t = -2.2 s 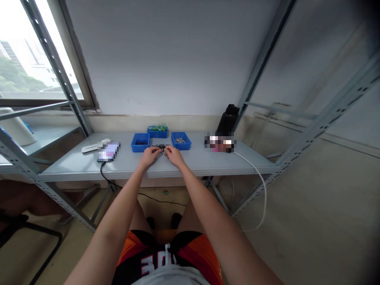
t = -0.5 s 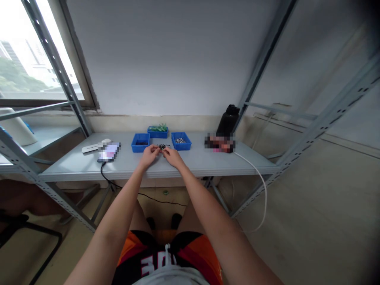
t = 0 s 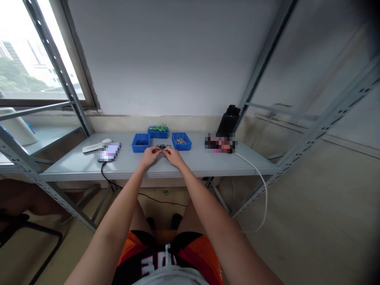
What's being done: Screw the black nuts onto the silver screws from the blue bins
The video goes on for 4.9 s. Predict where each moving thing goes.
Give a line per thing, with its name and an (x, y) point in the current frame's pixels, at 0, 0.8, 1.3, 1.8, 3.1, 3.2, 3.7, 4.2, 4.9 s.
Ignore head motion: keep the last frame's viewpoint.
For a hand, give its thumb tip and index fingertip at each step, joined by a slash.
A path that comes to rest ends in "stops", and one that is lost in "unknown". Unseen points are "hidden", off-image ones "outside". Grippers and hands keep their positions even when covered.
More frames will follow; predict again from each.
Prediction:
right hand: (163, 152)/(162, 154) (162, 153)/(161, 155) (164, 150)/(162, 151) (165, 150)/(163, 152) (164, 151)/(163, 153) (165, 150)/(163, 152) (167, 148)/(165, 150) (169, 153)/(164, 151) (170, 150)/(167, 147)

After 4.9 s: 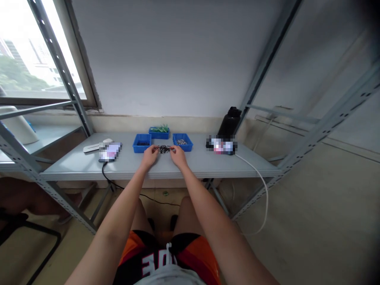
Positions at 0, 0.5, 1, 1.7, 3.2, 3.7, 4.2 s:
right hand: (172, 151)/(169, 147) (164, 156)/(162, 152) (163, 156)/(161, 153) (164, 155)/(163, 155) (164, 153)/(164, 154) (165, 152)/(164, 154) (168, 151)/(167, 153)

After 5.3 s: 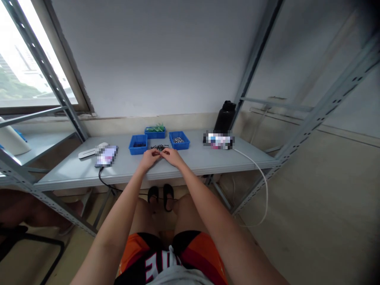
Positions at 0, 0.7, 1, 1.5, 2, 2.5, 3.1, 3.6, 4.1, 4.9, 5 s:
left hand: (161, 155)/(161, 155) (161, 157)/(160, 157) (162, 156)/(163, 158) (159, 152)/(161, 153) (160, 153)/(160, 153) (148, 143)/(146, 140) (156, 152)/(158, 153) (157, 152)/(160, 152) stops

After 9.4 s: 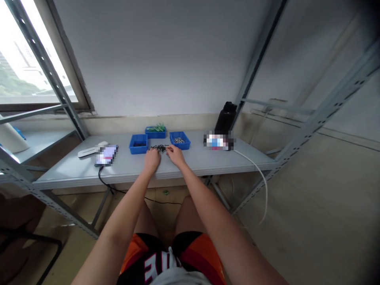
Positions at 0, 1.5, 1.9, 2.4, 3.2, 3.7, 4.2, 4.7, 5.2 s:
left hand: (156, 153)/(158, 154) (160, 150)/(162, 150) (162, 154)/(163, 153) (161, 154)/(163, 156) (162, 152)/(161, 155) (158, 149)/(159, 151) (160, 150)/(161, 152) (159, 148)/(159, 148) (151, 148)/(151, 147)

